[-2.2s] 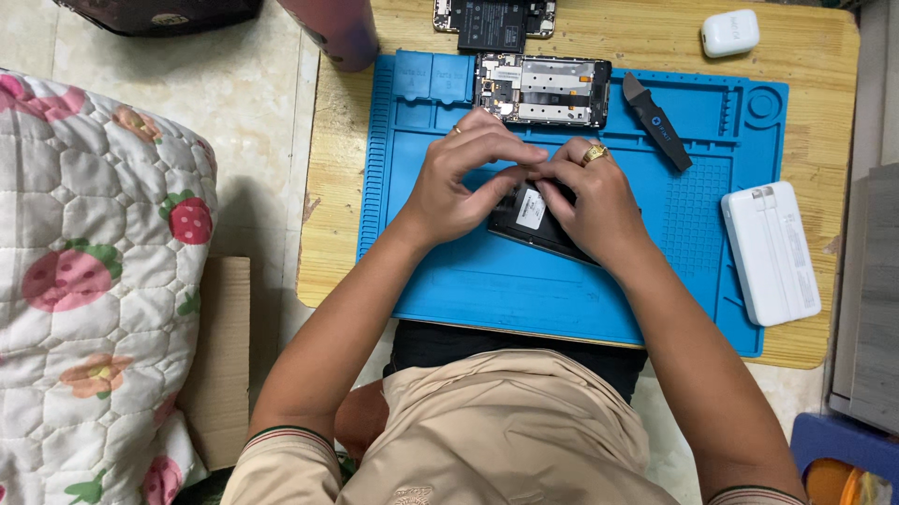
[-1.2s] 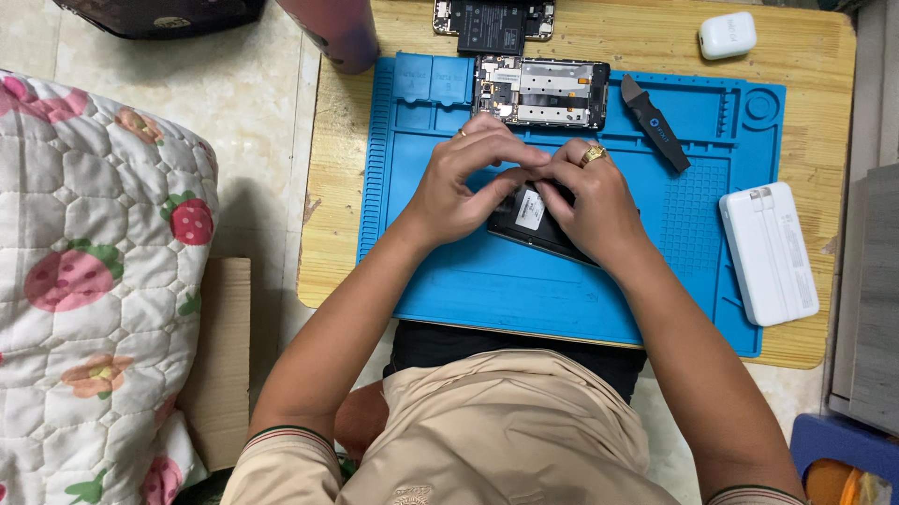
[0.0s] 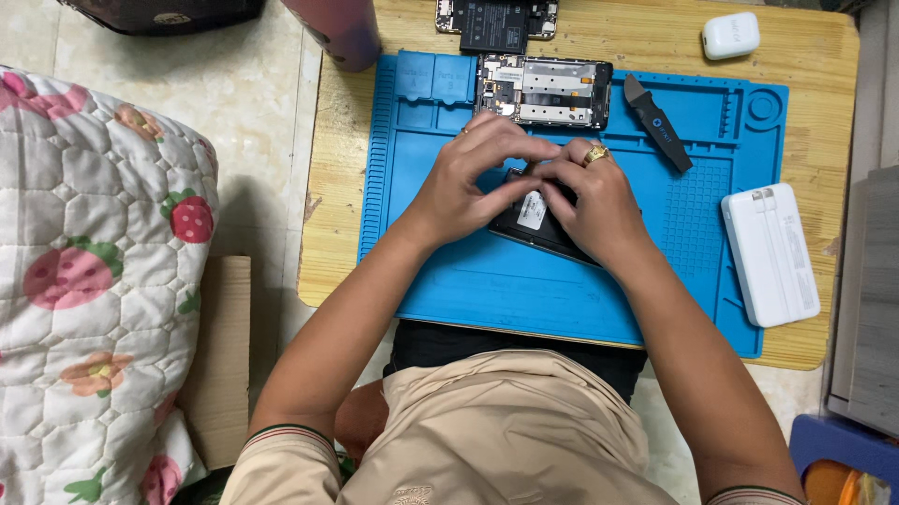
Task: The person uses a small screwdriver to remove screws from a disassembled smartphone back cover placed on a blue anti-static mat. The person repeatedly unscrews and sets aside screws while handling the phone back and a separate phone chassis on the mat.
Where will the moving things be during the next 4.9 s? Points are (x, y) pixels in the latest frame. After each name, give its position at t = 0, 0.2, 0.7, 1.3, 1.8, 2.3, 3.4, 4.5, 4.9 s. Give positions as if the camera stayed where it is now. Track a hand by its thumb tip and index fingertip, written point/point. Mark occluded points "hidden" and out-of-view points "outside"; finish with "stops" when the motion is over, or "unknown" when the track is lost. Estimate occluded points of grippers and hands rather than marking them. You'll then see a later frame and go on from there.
small brown screwdriver: hidden hidden (528, 152) (443, 108) (472, 121) (491, 132) (500, 140) (508, 150) (509, 151)
left hand: (545, 175)/(562, 149) (540, 166)/(560, 141) (530, 171)/(551, 120) (449, 103)/(444, 58) (481, 115)/(457, 67) (497, 129)/(475, 85) (506, 139)/(489, 94) (514, 155)/(506, 112) (515, 152)/(507, 109)
right hand: (543, 179)/(539, 180) (543, 178)/(540, 180) (542, 183)/(535, 179) (541, 182)/(533, 174) (532, 185)/(531, 170) (530, 184)/(532, 173) (530, 183)/(543, 188) (530, 185)/(545, 186) (524, 193)/(536, 171)

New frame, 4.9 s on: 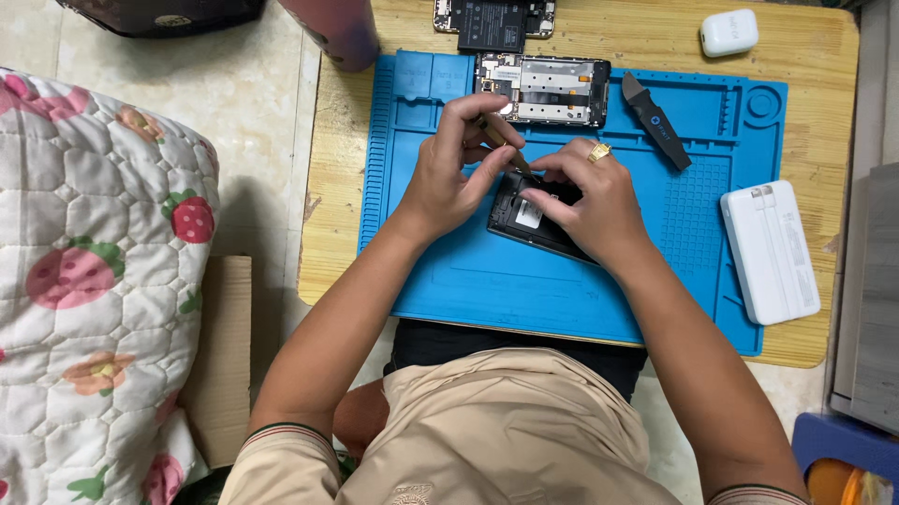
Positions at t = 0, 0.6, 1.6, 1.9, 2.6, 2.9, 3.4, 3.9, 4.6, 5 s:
small brown screwdriver: (506, 149) (503, 147) (502, 148) (501, 144) (499, 149) (488, 150) (487, 147) (492, 145) hidden hidden
left hand: (512, 150)/(503, 107) (509, 151)/(501, 106) (510, 150)/(504, 107) (509, 148)/(496, 101) (506, 158)/(507, 127) (496, 146)/(479, 113) (496, 142)/(483, 111) (501, 149)/(499, 121) (518, 157)/(525, 149) (518, 158)/(526, 154)
right hand: (522, 191)/(534, 169) (525, 188)/(531, 172) (523, 190)/(531, 176) (524, 190)/(531, 176) (541, 180)/(528, 176) (541, 179)/(528, 171) (538, 178)/(531, 171) (543, 177)/(532, 174) (540, 187)/(515, 188) (545, 182)/(513, 186)

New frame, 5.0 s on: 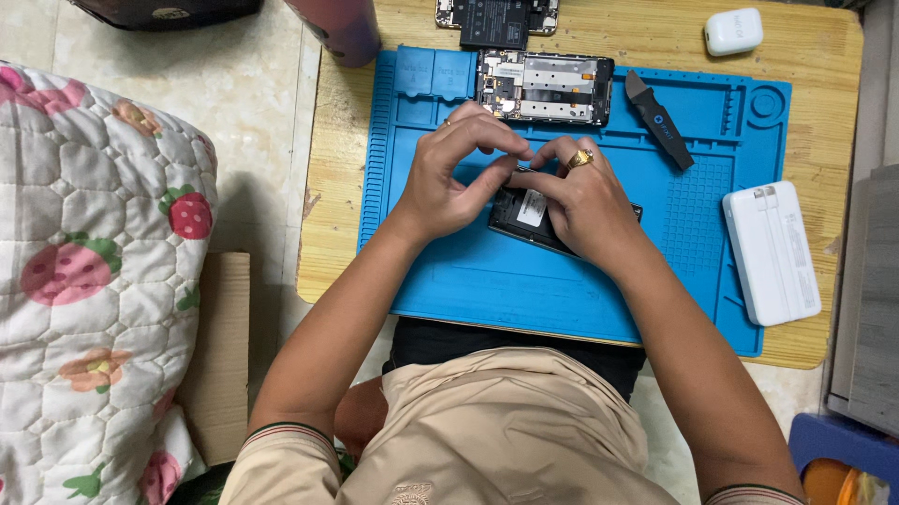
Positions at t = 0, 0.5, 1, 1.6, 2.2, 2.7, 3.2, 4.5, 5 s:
small brown screwdriver: hidden hidden hidden hidden hidden hidden hidden (431, 97) (489, 126)
left hand: (521, 157)/(530, 153) (520, 155)/(531, 149) (530, 164)/(532, 153) (530, 165)/(538, 153) (524, 157)/(538, 151) (531, 162)/(537, 150) (531, 165)/(537, 154) (441, 90)/(418, 48) (496, 126)/(472, 78)
right hand: (548, 181)/(515, 184) (551, 181)/(516, 185) (550, 179)/(518, 188) (550, 181)/(520, 186) (552, 177)/(518, 184) (551, 182)/(519, 189) (551, 181)/(519, 186) (552, 188)/(504, 188) (529, 182)/(534, 159)

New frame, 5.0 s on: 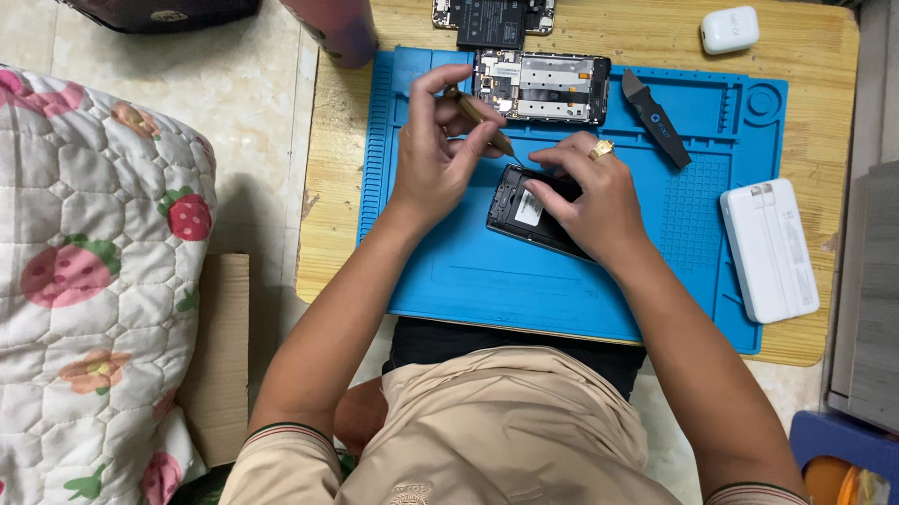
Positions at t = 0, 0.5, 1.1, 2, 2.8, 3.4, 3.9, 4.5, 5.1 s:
small brown screwdriver: (486, 125) (496, 135) (494, 133) (516, 146) (515, 139) (514, 136) (508, 130) (492, 132) (488, 145)
left hand: (493, 125)/(468, 77) (503, 135)/(487, 92) (504, 141)/(497, 96) (520, 146)/(551, 104) (518, 148)/(545, 101) (515, 148)/(542, 96) (508, 144)/(523, 92) (500, 148)/(500, 86) (498, 161)/(506, 112)
right hand: (527, 181)/(532, 158) (531, 174)/(538, 172) (532, 174)/(538, 174) stops

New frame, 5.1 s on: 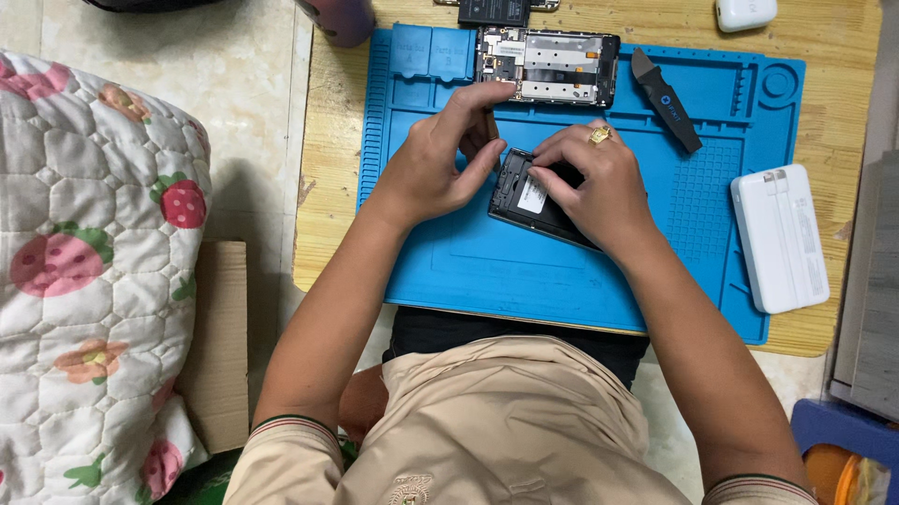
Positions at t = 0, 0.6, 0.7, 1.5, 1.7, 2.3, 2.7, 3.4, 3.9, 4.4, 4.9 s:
small brown screwdriver: (490, 129) (496, 134) (498, 135) (505, 146) (499, 143) (481, 140) (479, 137) (474, 133) (471, 131) (472, 132) (477, 137)
left hand: (501, 146)/(509, 93) (502, 151)/(518, 101) (505, 155)/(522, 102) (500, 161)/(527, 115) (496, 160)/(516, 111) (489, 147)/(491, 96) (488, 146)/(489, 95) (492, 130)/(462, 83) (488, 126)/(456, 81) (482, 133)/(471, 87) (488, 142)/(485, 100)
right hand: (530, 169)/(540, 166) (529, 167)/(540, 166) (530, 167)/(541, 167) (533, 167)/(539, 167) (533, 166)/(539, 167) (518, 184)/(530, 182) (516, 188)/(529, 183) (510, 195)/(527, 196) (509, 202)/(521, 199) (523, 172)/(535, 173) (527, 169)/(538, 169)

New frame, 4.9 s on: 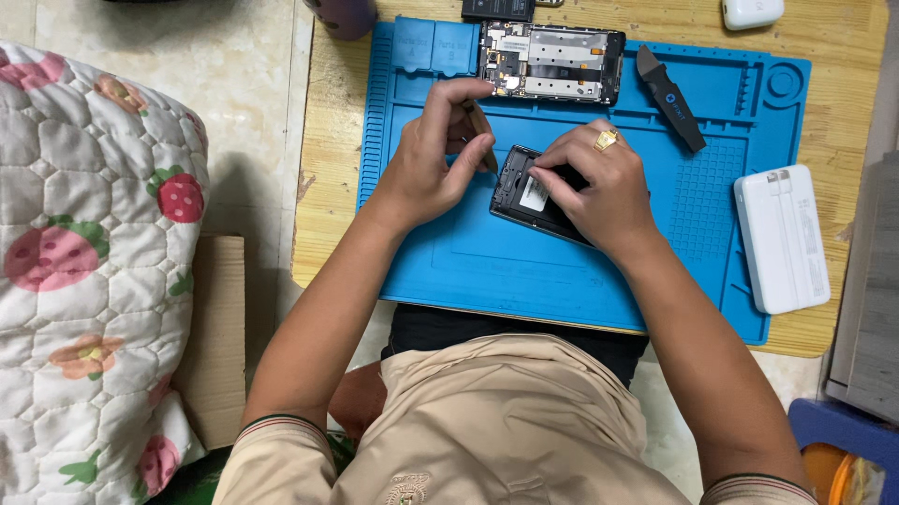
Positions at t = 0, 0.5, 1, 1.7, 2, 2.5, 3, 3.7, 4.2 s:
small brown screwdriver: (480, 133) (485, 136) hidden hidden hidden hidden hidden (498, 141) (497, 141)
left hand: (491, 138)/(489, 95) (495, 146)/(496, 103) (517, 156)/(540, 139) (523, 158)/(544, 146) (524, 163)/(543, 151) (524, 166)/(547, 153) (525, 163)/(543, 144) (500, 143)/(497, 93) (503, 146)/(504, 98)

